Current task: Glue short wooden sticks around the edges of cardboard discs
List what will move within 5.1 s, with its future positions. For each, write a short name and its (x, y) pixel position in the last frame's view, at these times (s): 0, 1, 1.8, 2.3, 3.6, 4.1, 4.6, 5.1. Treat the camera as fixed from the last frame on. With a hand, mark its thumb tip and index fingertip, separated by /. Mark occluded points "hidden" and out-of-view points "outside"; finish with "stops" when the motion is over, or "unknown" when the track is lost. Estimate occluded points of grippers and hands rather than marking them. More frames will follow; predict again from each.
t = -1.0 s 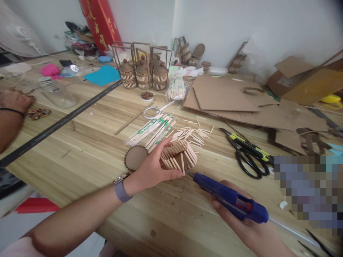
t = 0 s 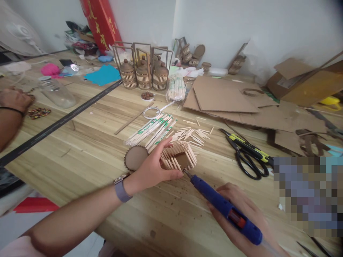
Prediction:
blue hot glue gun: (225, 208) (220, 215) (225, 184) (236, 189) stops
cardboard disc with tall wall of sticks: (178, 158) (178, 158) (182, 164) (173, 164) (171, 165) (172, 158) (190, 157) (200, 150)
short wooden stick: hidden hidden (177, 167) hidden hidden (170, 160) (173, 162) (176, 164)
left hand: (182, 175)/(172, 138) (182, 175)/(171, 138) (182, 180)/(185, 145) (175, 172)/(175, 136) (175, 173)/(173, 135) (175, 169)/(172, 134) (180, 166)/(204, 147) (196, 165)/(214, 137)
right hand: (212, 203)/(212, 201) (220, 209)/(211, 201) (229, 178)/(238, 187) (175, 157)/(176, 161) (171, 163)/(172, 162) (181, 146)/(180, 149) (201, 143)/(180, 144) (211, 146)/(183, 144)

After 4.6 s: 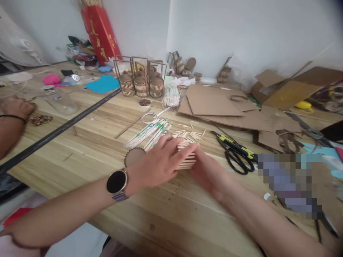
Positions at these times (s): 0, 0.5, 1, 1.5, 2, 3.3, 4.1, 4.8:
cardboard disc with tall wall of sticks: (184, 154) (192, 147) (173, 146) (169, 164) stops
short wooden stick: (170, 161) (173, 162) (176, 164) (178, 174) (178, 165) (172, 176) hidden hidden
left hand: (176, 164)/(195, 145) (189, 160)/(203, 136) (173, 148)/(172, 136) (168, 183)/(175, 144) (166, 179)/(173, 148) (169, 180)/(177, 146) (167, 178)/(177, 145) (167, 176)/(178, 147)
right hand: (194, 143)/(176, 145) (202, 145)/(178, 145) (183, 164)/(179, 160) (184, 168)/(180, 170) (185, 159)/(181, 161) (173, 172)/(172, 176) (176, 172)/(172, 172) (175, 171)/(171, 171)

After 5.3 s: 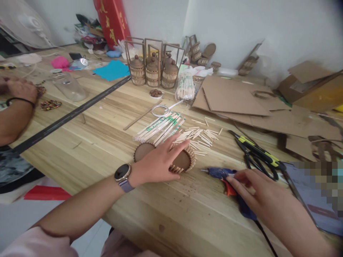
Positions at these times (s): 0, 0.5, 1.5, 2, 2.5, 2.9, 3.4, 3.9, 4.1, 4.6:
blue hot glue gun: (229, 180) (226, 182) (218, 188) (217, 188) (216, 188) (215, 189) (214, 188) (215, 188) (214, 188) (220, 189)
left hand: (178, 175)/(191, 141) (178, 169)/(187, 138) (178, 166)/(186, 137) (178, 167)/(185, 137) (179, 168)/(185, 136) stops

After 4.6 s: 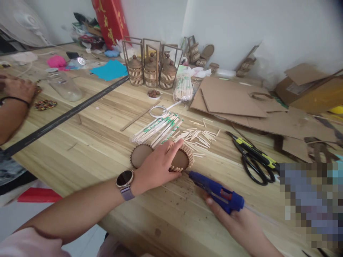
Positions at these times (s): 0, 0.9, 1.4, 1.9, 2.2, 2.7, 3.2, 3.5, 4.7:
short wooden stick: (198, 156) (198, 156) (197, 156) (191, 169) (183, 169) (182, 168) (183, 168) (182, 168) hidden
right hand: (207, 196)/(205, 193) (212, 165)/(213, 169) (203, 158)/(200, 160) (194, 167)/(190, 171) (186, 165)/(184, 168) (183, 163)/(183, 167) (184, 163)/(184, 166) (184, 163)/(183, 166) (232, 205)/(225, 197)

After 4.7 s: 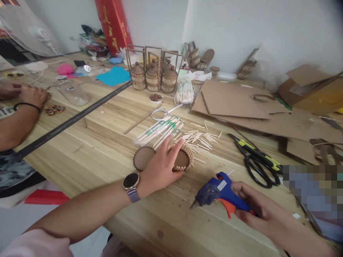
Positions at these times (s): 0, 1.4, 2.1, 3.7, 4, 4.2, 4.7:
blue hot glue gun: (222, 193) (218, 189) (216, 189) (222, 207) (221, 199) stops
right hand: (236, 208)/(228, 200) (210, 196)/(206, 186) (209, 195)/(205, 186) (219, 205)/(229, 223) (222, 177)/(227, 184) (207, 162)/(206, 161) (204, 160)/(199, 159)

